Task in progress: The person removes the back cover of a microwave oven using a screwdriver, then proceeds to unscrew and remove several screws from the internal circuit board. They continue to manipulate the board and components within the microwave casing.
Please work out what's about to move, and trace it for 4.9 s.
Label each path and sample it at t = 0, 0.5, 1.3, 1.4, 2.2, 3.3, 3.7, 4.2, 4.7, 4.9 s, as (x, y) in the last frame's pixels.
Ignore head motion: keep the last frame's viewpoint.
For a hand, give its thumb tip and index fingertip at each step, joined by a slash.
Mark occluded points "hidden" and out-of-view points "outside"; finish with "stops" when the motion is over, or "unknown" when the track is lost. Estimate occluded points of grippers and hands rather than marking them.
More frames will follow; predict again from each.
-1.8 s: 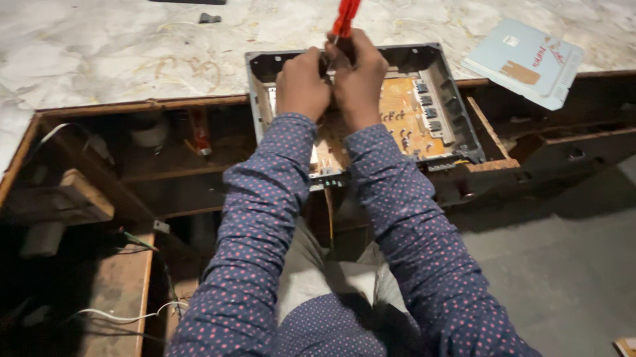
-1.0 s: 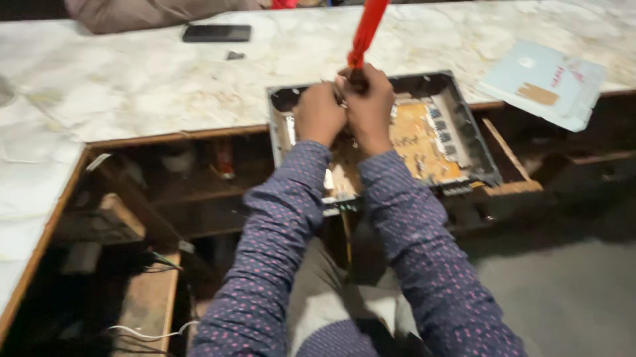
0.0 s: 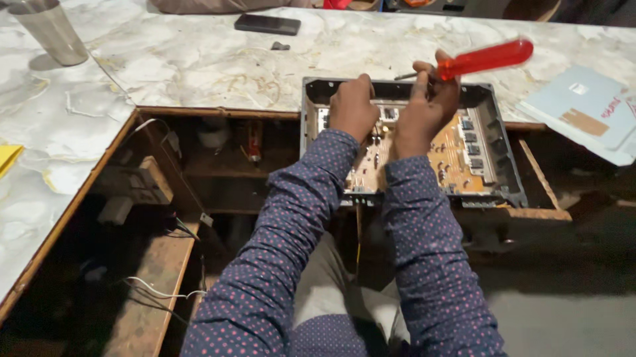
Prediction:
red-handled screwdriver: (461, 65) (443, 61) (420, 61) (420, 60) (473, 60) (350, 59) (340, 64) (335, 67) (345, 29) (349, 22)
left hand: (369, 100)/(369, 93) (371, 105)/(369, 100) (370, 106)/(365, 98) (369, 106)/(362, 97) (362, 51)/(356, 41) (314, 116)/(321, 104) (312, 114)/(317, 105) (318, 115)/(320, 106) (348, 34)/outside (365, 27)/outside
right hand: (421, 71)/(435, 55) (417, 75)/(421, 61) (400, 74)/(406, 59) (400, 75)/(406, 60) (433, 77)/(439, 65) (338, 77)/(339, 76) (330, 81)/(334, 79) (330, 87)/(335, 80) (331, 95)/(335, 85) (337, 96)/(338, 89)

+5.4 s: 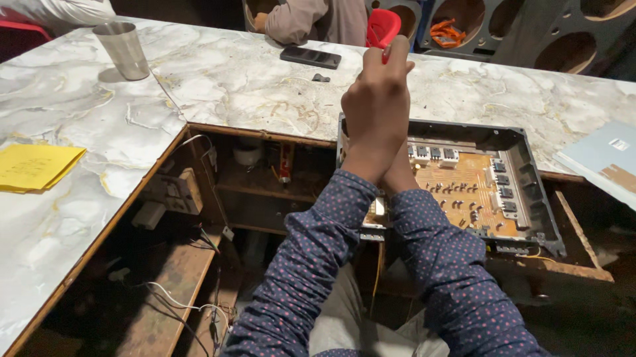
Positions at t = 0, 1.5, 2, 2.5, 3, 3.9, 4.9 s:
red-handled screwdriver: (386, 56) (376, 107) (394, 60) (393, 74) (369, 83) (357, 88) (368, 93)
left hand: (409, 66)/(403, 45) (388, 59)/(382, 67) (402, 64)/(393, 55) (406, 76)/(394, 62) (388, 101)/(359, 92) (357, 110)/(354, 103) (368, 116)/(359, 117)
right hand: (351, 126)/(360, 110) (368, 125)/(369, 111) (367, 129)/(367, 109) (366, 124)/(376, 104) (362, 135)/(363, 119) (359, 125)/(361, 118) (357, 139)/(365, 125)

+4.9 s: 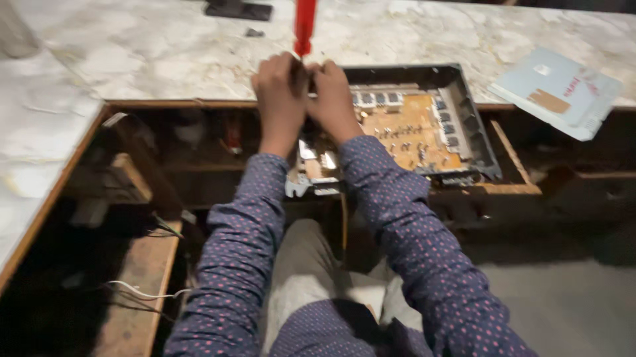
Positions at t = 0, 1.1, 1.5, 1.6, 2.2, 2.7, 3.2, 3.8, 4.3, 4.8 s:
red-handled screwdriver: (303, 42) (299, 36) (277, 48) (276, 52) (282, 52) (334, 66) (331, 95) (329, 96) (314, 99) (325, 106)
left hand: (308, 68)/(298, 71) (304, 69)/(298, 62) (297, 59)/(285, 57) (287, 58)/(280, 56) (303, 64)/(291, 64) (325, 103)/(321, 83) (323, 131)/(322, 119) (311, 138)/(318, 115) (327, 136)/(316, 123) (315, 143)/(316, 124)
right hand: (302, 96)/(307, 79) (302, 94)/(308, 84) (303, 99)/(306, 85) (303, 95)/(307, 87) (356, 26)/(359, 21) (323, 99)/(329, 74) (325, 122)/(330, 114) (317, 123)/(325, 105) (314, 28)/(298, 61) (345, 31)/(327, 64)

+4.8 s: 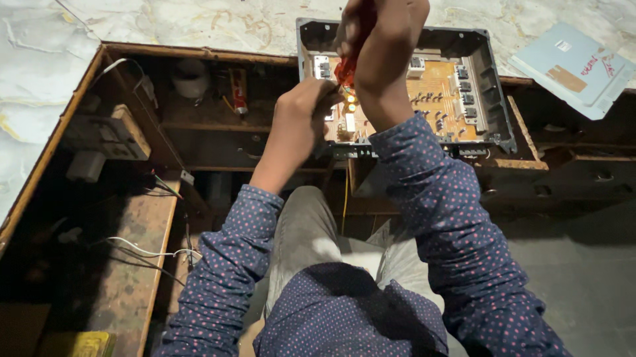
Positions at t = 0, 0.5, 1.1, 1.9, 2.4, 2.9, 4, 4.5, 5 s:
red-handled screwdriver: (347, 65) (340, 66) (332, 73) (346, 59) (339, 62) (339, 34) (333, 42) (312, 49) (303, 58)
left hand: (330, 106)/(333, 86) (326, 101)/(320, 80) (328, 135)/(307, 103) (332, 121)/(309, 83) (329, 92)/(330, 75) (321, 103)/(325, 85) (314, 107)/(318, 92) (321, 105)/(322, 94) (315, 102)/(314, 89)
right hand: outside/(355, 17) outside/(353, 8) outside/(352, 7) outside/(352, 12) outside/(355, 1) outside/(337, 14) outside/(332, 13) outside/(311, 12) (305, 23)/(300, 39)

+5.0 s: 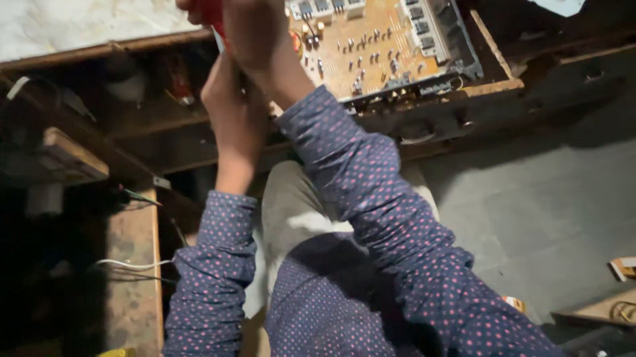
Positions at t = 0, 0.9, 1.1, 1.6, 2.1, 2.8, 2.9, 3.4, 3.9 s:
red-handled screwdriver: (217, 22) (260, 21) (266, 14) (262, 7) outside outside outside (336, 1) outside
left hand: (251, 70)/(246, 55) (256, 69)/(251, 49) (262, 59)/(255, 52) (264, 59)/(250, 40) (263, 86)/(250, 56) (258, 83)/(253, 72) (260, 82)/(252, 74) (258, 88)/(247, 78) (260, 86)/(247, 69)
right hand: outside (239, 32)/(265, 35) (244, 31)/(268, 35) (252, 33)/(261, 30) (244, 41)/(255, 27) (258, 34)/(263, 23) (275, 25)/(281, 13) (290, 32)/(298, 11) (280, 27)/(285, 6)

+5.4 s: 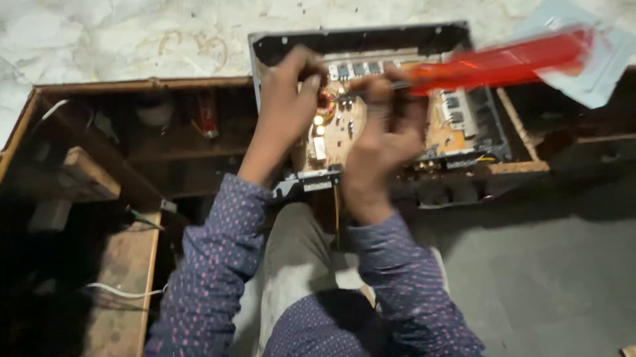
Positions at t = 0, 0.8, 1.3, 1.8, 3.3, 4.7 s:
red-handled screwdriver: (452, 72) (383, 64) (364, 86) (347, 104) (356, 59) (348, 87)
left hand: (317, 75)/(320, 67) (324, 104)/(338, 93) unknown
right hand: (378, 82)/(384, 70) (357, 91)/(364, 80) unknown

